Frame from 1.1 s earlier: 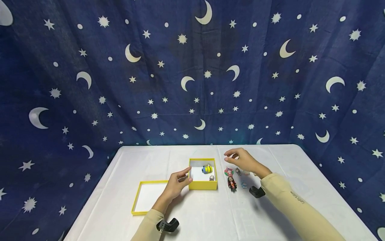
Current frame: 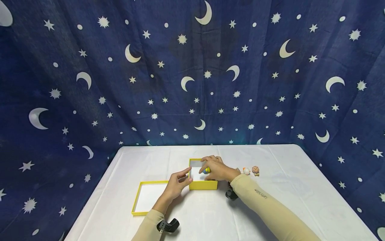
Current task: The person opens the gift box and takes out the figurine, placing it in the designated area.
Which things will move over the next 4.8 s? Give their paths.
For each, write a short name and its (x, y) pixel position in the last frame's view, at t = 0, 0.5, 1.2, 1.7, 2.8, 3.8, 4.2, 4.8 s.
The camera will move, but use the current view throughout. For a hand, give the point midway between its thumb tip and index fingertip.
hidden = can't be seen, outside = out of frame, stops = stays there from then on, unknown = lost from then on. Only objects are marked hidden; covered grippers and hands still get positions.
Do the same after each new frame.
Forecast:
yellow and blue minion figurine: (207, 170) hidden hidden hidden hidden (199, 177) (201, 176) (205, 176)
right hand: (203, 178) (206, 181) (199, 181) (195, 182) (206, 175) (197, 181) (197, 184) (206, 177)

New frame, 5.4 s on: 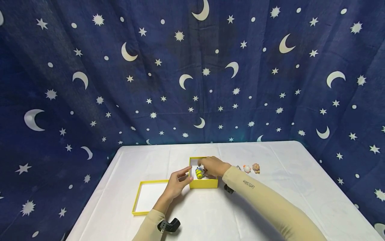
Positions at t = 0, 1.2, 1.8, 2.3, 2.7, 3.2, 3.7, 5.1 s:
small gray and white figurine: hidden (204, 160) (214, 156) (224, 158) (228, 160) (237, 160) (245, 160) (255, 179)
right hand: (203, 172) (204, 162) (214, 158) (223, 160) (228, 161) (236, 159) (244, 160) (256, 179)

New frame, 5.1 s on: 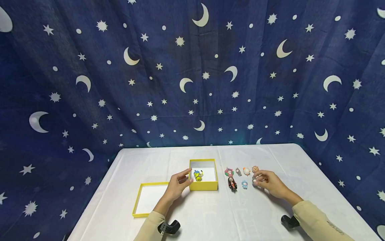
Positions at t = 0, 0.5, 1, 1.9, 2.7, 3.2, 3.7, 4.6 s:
right hand: (255, 181) (255, 184) (253, 183) (244, 168) (219, 166) (209, 166) (202, 169) (201, 177)

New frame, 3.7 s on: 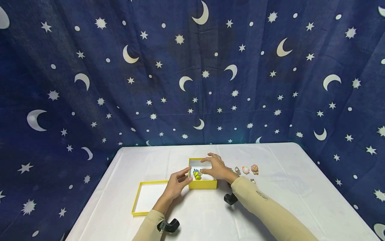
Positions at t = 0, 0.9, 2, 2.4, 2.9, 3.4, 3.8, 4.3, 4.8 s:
yellow and blue minion figurine: (197, 174) (197, 174) (203, 161) (205, 158) (209, 160) (214, 159) (220, 158) (230, 159) (240, 160)
right hand: (202, 168) (200, 175) (205, 160) (206, 156) (209, 158) (216, 156) (221, 155) (234, 157) (243, 159)

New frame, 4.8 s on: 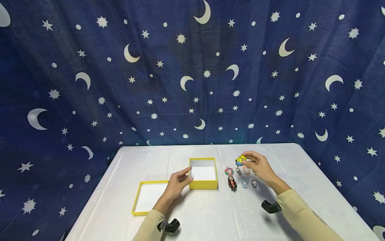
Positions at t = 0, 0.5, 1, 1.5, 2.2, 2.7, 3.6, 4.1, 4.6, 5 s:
yellow and blue minion figurine: (241, 161) (248, 164) (252, 168) (256, 169) (260, 172) (261, 176) (263, 181) stops
right hand: (244, 159) (251, 162) (255, 165) (260, 165) (263, 168) (264, 171) (263, 176) stops

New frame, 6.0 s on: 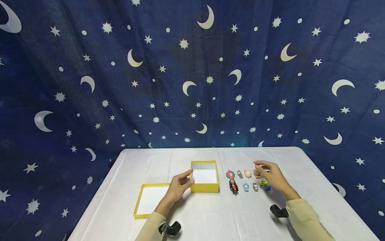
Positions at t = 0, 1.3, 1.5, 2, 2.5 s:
right hand: (257, 165) (238, 161) (236, 160) (230, 160) (227, 161)

